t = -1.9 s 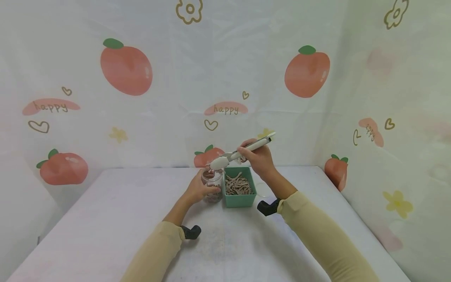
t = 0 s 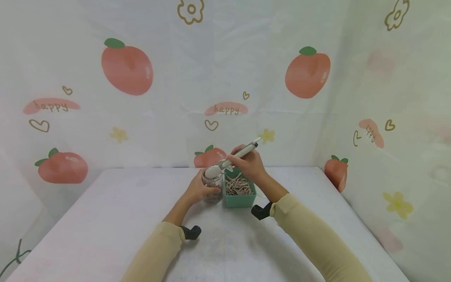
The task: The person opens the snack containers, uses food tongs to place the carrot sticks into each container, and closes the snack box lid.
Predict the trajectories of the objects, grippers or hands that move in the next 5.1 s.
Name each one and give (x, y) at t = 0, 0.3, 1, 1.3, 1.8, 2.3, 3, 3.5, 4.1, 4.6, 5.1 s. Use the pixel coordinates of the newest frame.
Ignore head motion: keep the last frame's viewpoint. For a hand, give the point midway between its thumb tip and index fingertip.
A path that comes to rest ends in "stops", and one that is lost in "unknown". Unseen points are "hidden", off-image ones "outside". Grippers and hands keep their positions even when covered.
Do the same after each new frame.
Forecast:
white and steel food tongs: (233, 157) (234, 157) (252, 152) (258, 157) (255, 169) (251, 172) (251, 172) (248, 173) (252, 169) (257, 164) (256, 156)
bunch of pale snack sticks: hidden hidden hidden hidden hidden hidden hidden (234, 181) (233, 179) (233, 174) (229, 163)
right hand: (227, 157) (228, 155) (248, 149) (254, 153) (252, 165) (247, 169) (248, 169) (245, 171) (247, 168) (253, 162) (252, 153)

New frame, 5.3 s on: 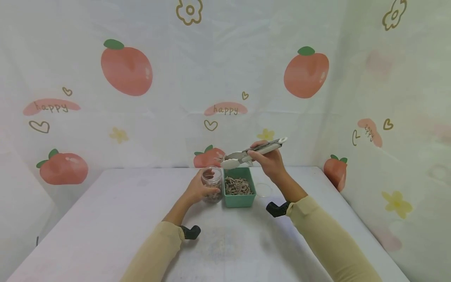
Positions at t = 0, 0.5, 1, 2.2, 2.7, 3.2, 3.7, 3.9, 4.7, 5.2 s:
white and steel food tongs: (253, 154) (244, 154) (239, 159) (254, 156) (257, 162) (256, 168) (255, 170) stops
bunch of pale snack sticks: (225, 161) (213, 160) (210, 167) hidden hidden hidden hidden hidden hidden hidden
right hand: (248, 150) (239, 150) (235, 156) (251, 153) (256, 157) (253, 163) (250, 168) stops

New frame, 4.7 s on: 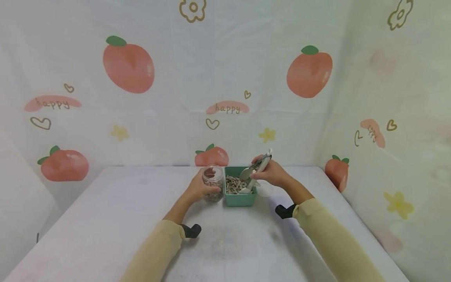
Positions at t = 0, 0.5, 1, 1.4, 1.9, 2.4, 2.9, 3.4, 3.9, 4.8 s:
white and steel food tongs: (256, 171) (254, 171) (255, 171) (257, 167) (254, 171) (256, 170) (258, 164) (257, 158) (255, 152) (244, 147)
bunch of pale snack sticks: hidden hidden (239, 182) (236, 179) (236, 183) (237, 182) (234, 179) (231, 172) (230, 167) (216, 163)
right hand: (250, 170) (249, 170) (250, 168) (252, 165) (250, 169) (252, 169) (253, 163) (252, 155) (251, 149) (239, 144)

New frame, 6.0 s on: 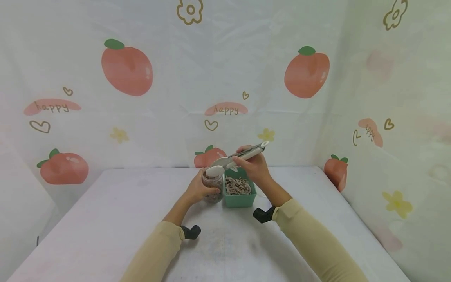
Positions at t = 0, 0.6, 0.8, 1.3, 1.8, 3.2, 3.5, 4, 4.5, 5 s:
white and steel food tongs: (236, 158) (246, 155) (251, 154) (259, 160) (254, 172) stops
right hand: (233, 156) (242, 151) (248, 151) (257, 157) (252, 168) (250, 171) stops

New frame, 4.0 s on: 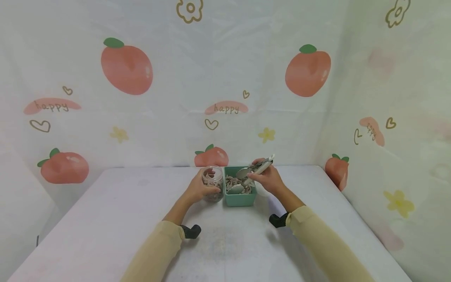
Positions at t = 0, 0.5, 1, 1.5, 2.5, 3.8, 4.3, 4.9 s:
white and steel food tongs: (252, 172) (251, 173) (251, 171) (258, 167) (256, 154) (237, 161) (238, 161) (246, 156)
bunch of pale snack sticks: hidden (233, 180) (232, 179) (234, 177) (230, 167) (210, 172) (211, 174) hidden
right hand: (249, 170) (248, 170) (248, 169) (255, 164) (251, 151) (232, 158) (233, 159) (244, 153)

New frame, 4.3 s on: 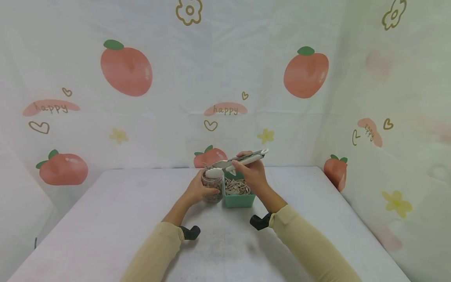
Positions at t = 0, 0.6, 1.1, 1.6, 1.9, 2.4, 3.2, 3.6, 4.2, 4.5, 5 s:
white and steel food tongs: (237, 162) (245, 157) (259, 155) (257, 165) (252, 170) (253, 169) (254, 172) (252, 172) (250, 171) (250, 171) (253, 167)
right hand: (232, 160) (243, 154) (256, 153) (254, 161) (249, 166) (250, 165) (249, 171) (248, 171) (245, 170) (245, 170) (248, 166)

